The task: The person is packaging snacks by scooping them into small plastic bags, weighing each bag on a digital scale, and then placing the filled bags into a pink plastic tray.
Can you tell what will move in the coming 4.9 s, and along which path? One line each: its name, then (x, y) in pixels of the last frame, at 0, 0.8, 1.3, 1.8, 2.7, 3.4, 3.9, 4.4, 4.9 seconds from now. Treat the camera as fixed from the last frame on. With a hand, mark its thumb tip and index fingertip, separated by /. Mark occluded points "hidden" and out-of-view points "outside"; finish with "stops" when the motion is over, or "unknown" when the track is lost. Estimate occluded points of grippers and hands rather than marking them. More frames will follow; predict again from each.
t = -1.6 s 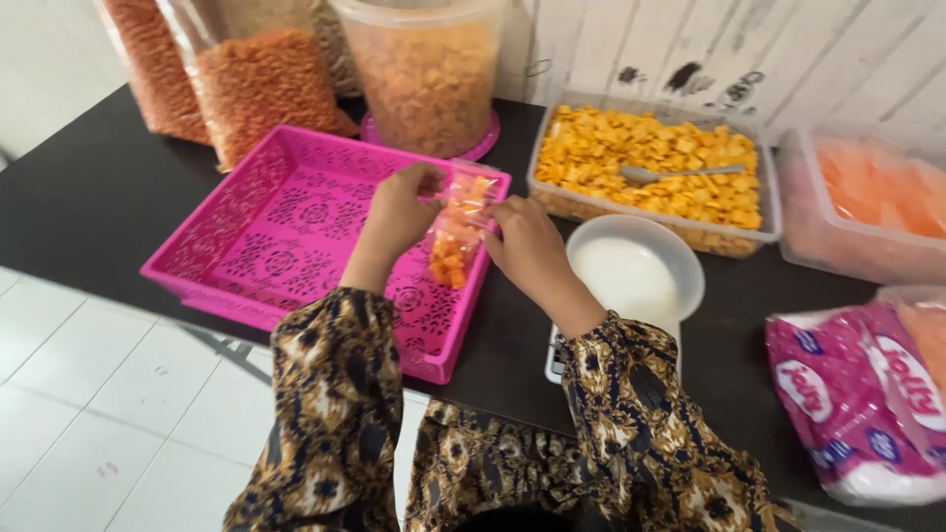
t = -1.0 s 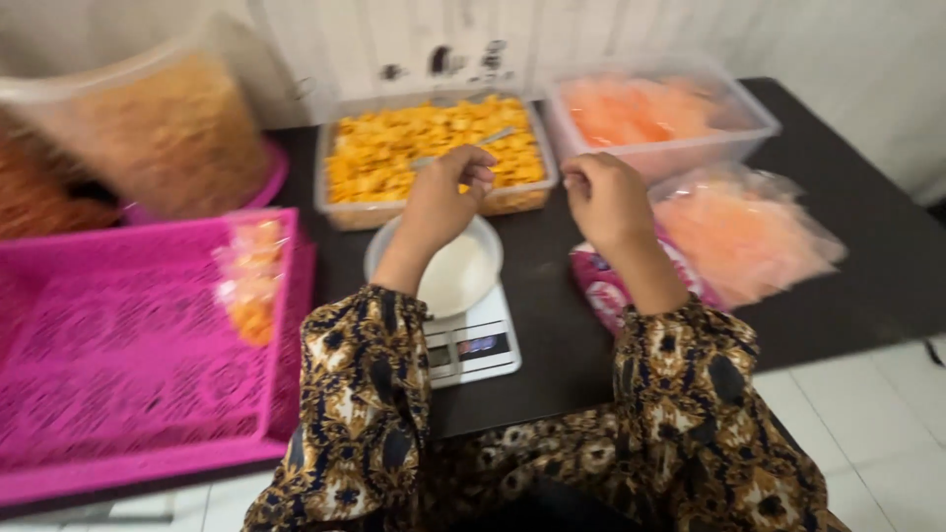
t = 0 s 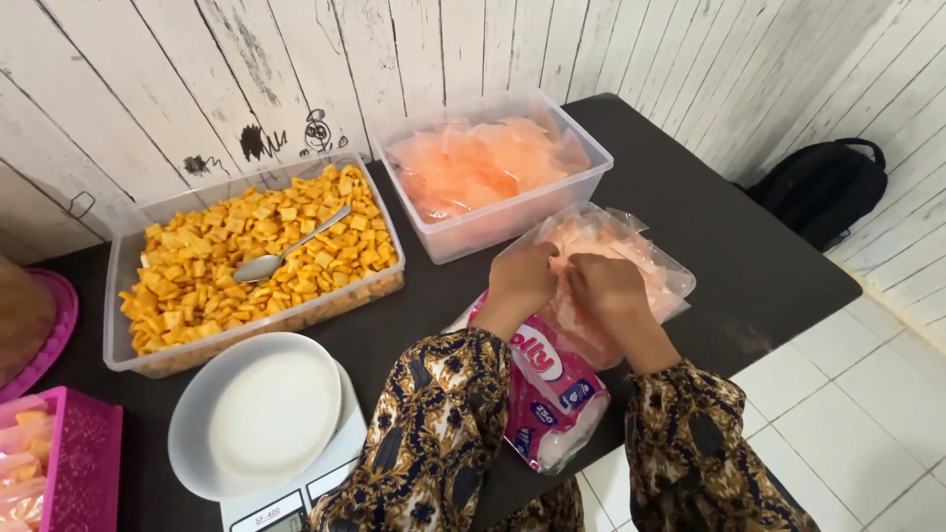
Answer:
small clear snack bag: hidden hidden (490, 218) (433, 207) (184, 251) (229, 259) (225, 246) (224, 251) (198, 253)
large clear bag of empty orange pouches: (606, 281) (598, 282) (585, 276) (606, 276) stops
left hand: (552, 273)/(556, 254) (534, 230)/(533, 229) (467, 207)/(465, 205) (408, 210)/(411, 193) (183, 252)/(190, 259) (230, 262)/(214, 275) (247, 272)/(210, 210) (245, 267)/(216, 221) (227, 255)/(205, 223)
right hand: (570, 271)/(572, 259) (593, 261)/(578, 246) (593, 253)/(595, 253) (517, 233)/(518, 204) (204, 274)/(188, 223) (234, 255)/(229, 245) (230, 242)/(230, 239) (230, 247)/(216, 247) (234, 209)/(239, 202)

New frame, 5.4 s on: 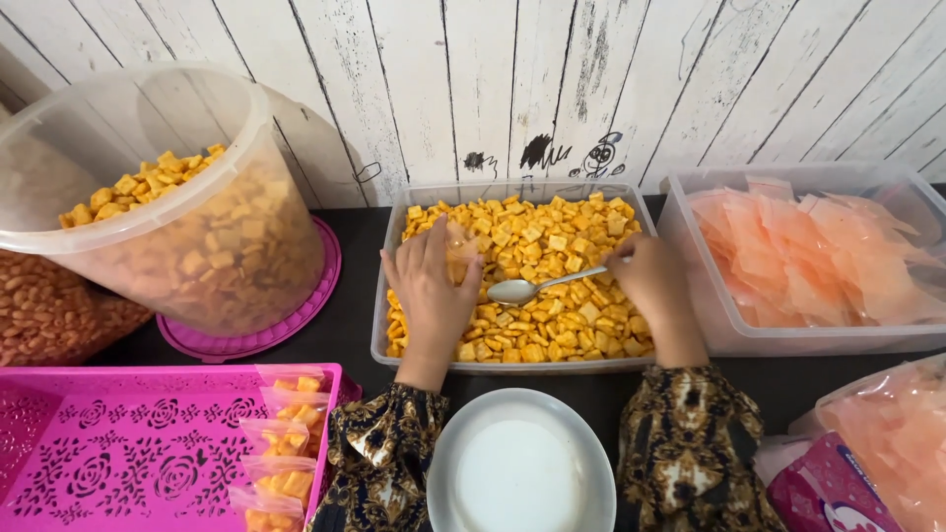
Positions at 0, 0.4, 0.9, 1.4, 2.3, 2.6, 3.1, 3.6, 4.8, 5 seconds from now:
small clear snack bag: (461, 256) (457, 253) (447, 246) (443, 246) (475, 261) (464, 255) (459, 253) (471, 258) stops
metal spoon: (547, 284) (537, 269) (534, 273) (527, 266) (543, 227) (571, 230) (539, 278) (591, 237) (544, 270) (561, 262)
left hand: (477, 262)/(444, 222) (473, 257)/(438, 219) (466, 257)/(427, 217) (464, 252)/(419, 214) (500, 272)/(462, 232) (489, 265)/(448, 225) (483, 258)/(440, 217) (497, 271)/(457, 223) stops
right hand: (600, 263)/(610, 261) (558, 234)/(555, 239) (557, 251)/(544, 262) (554, 243)/(541, 256) (570, 226)/(561, 218) (602, 215)/(590, 220) (551, 251)/(539, 273) (641, 205)/(614, 226) (557, 246)/(547, 265) (588, 225)/(574, 249)

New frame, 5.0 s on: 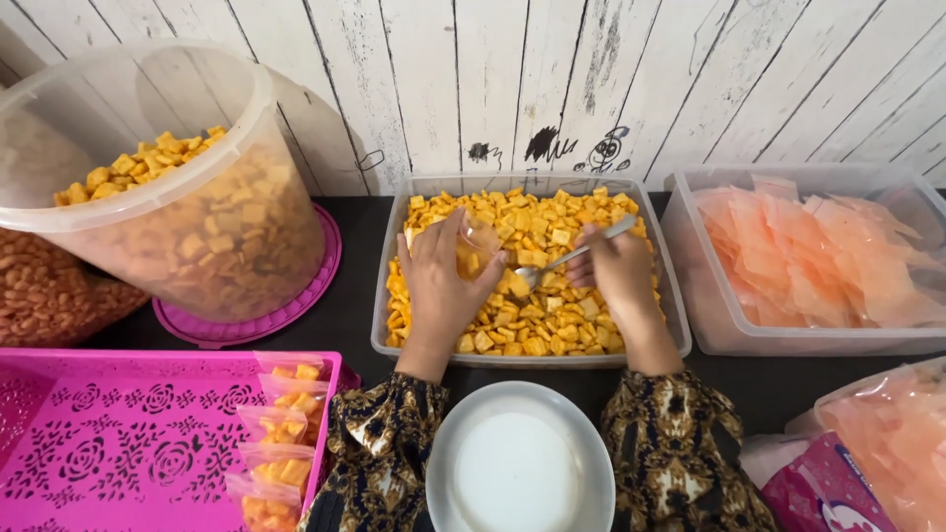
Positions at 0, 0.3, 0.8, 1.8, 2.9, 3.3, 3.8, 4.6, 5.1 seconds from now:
small clear snack bag: (475, 248) (478, 254) (490, 258) (479, 252) (465, 245) (487, 243) (519, 318) (525, 456) (528, 423)
metal spoon: (566, 257) (602, 238) (571, 228) (608, 228) (573, 272) (546, 281) stops
left hand: (502, 258)/(461, 214) (509, 267)/(469, 218) (520, 277)/(483, 224) (509, 262)/(468, 215) (492, 246)/(461, 203) (521, 263)/(480, 198) (514, 304)/(515, 281) (527, 423)/(525, 407) (504, 398)/(509, 383)
right hand: (595, 220)/(580, 244) (644, 208)/(622, 229) (606, 215)/(592, 224) (660, 196)/(635, 217) (592, 233)/(591, 256) (537, 253)/(560, 214) (540, 300)/(533, 284) (534, 401)/(532, 391) (537, 380)/(533, 366)

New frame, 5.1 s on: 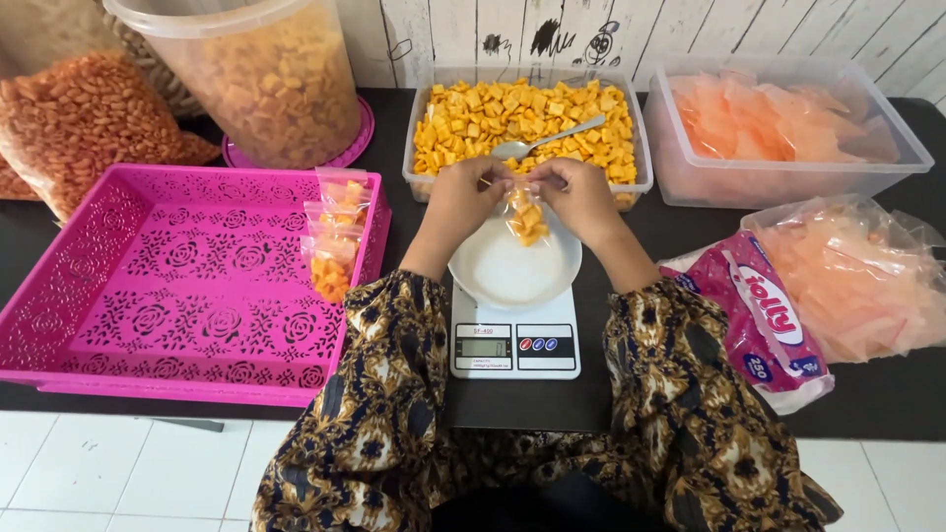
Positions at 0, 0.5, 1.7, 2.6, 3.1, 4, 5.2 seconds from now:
small clear snack bag: (523, 213) (518, 213) (523, 217) (477, 115) (465, 116) stops
metal spoon: (544, 142) (544, 142) (544, 142) (545, 142) (548, 137) (541, 134) (545, 111)
left hand: (507, 186)/(510, 176) (493, 185)/(490, 168) (505, 194)/(506, 192) (502, 134)/(489, 102) (483, 126)/(476, 89) (492, 123)/(478, 84) (490, 118)/(466, 84)
right hand: (531, 184)/(529, 173) (543, 189)/(540, 170) (547, 194)/(549, 185) (578, 115)/(593, 101) (587, 116)/(587, 107) (592, 98)/(576, 113) (578, 72)/(571, 92)

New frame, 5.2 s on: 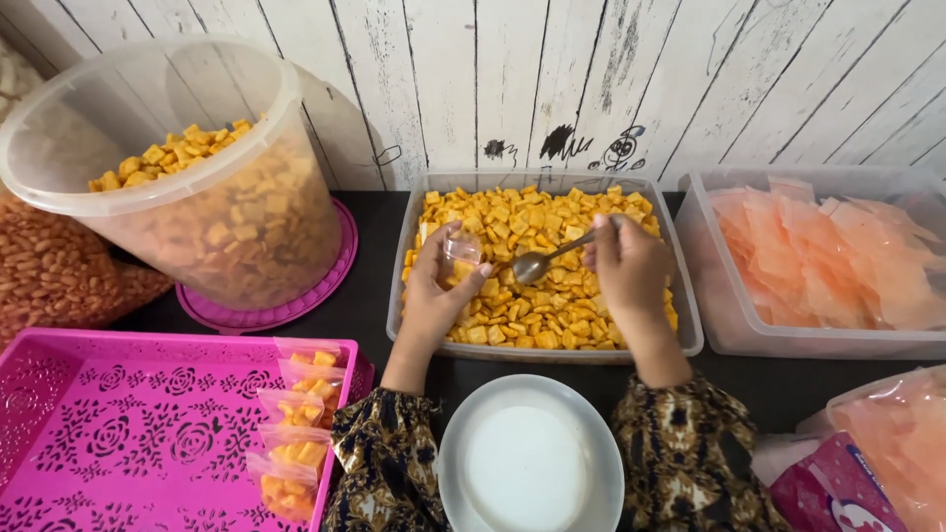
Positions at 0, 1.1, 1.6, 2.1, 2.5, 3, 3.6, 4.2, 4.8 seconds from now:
small clear snack bag: (460, 259) (465, 264) (444, 250) (490, 347) (528, 426) (541, 468) (535, 419) (529, 388) (533, 410)
metal spoon: (560, 251) (573, 228) (554, 271) (572, 318) stops
left hand: (491, 271)/(461, 223) (500, 274)/(468, 228) (462, 256)/(434, 229) (482, 288)/(485, 278) (528, 386)/(520, 369) (536, 432)/(534, 420) (522, 383)/(523, 366) (485, 356)/(495, 336) (388, 370)/(387, 345)
right hand: (603, 214)/(594, 231) (656, 202)/(632, 211) (603, 225)/(616, 214) (518, 333)/(516, 301) (541, 383)/(534, 371) (550, 424)/(552, 413) (549, 384)/(548, 376) (563, 345)/(560, 327) (725, 335)/(721, 343)

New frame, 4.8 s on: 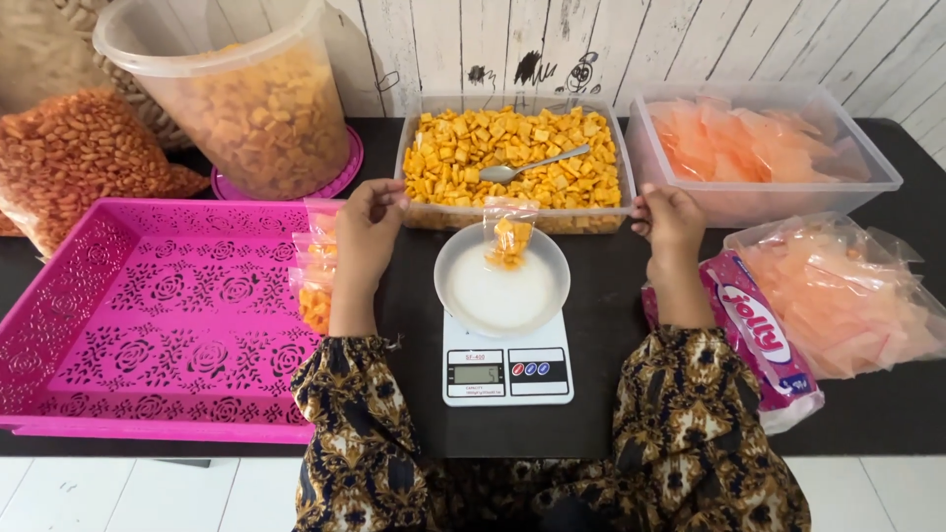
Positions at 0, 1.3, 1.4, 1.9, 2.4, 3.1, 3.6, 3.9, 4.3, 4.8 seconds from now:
small clear snack bag: (508, 233) (510, 232) (507, 220) (483, 139) (449, 139) (452, 139) (435, 127) (435, 125) (440, 122) (444, 127)
left hand: (402, 201)/(402, 183) (484, 217)/(490, 210) (484, 209)/(490, 200) (514, 168)/(498, 127) (481, 147)/(450, 120) (472, 147)/(457, 135) (444, 123)/(443, 122) (448, 133)/(430, 114) (456, 131)/(438, 111) (460, 134)/(445, 113)
right hand: (650, 186)/(648, 194) (534, 211)/(536, 209) (532, 205)/(533, 205) (504, 150)/(504, 151) (563, 145)/(580, 147) (561, 162)/(576, 159) (550, 171)/(558, 166) (554, 174)/(558, 173) (541, 154)/(540, 152) (561, 125)/(552, 143)

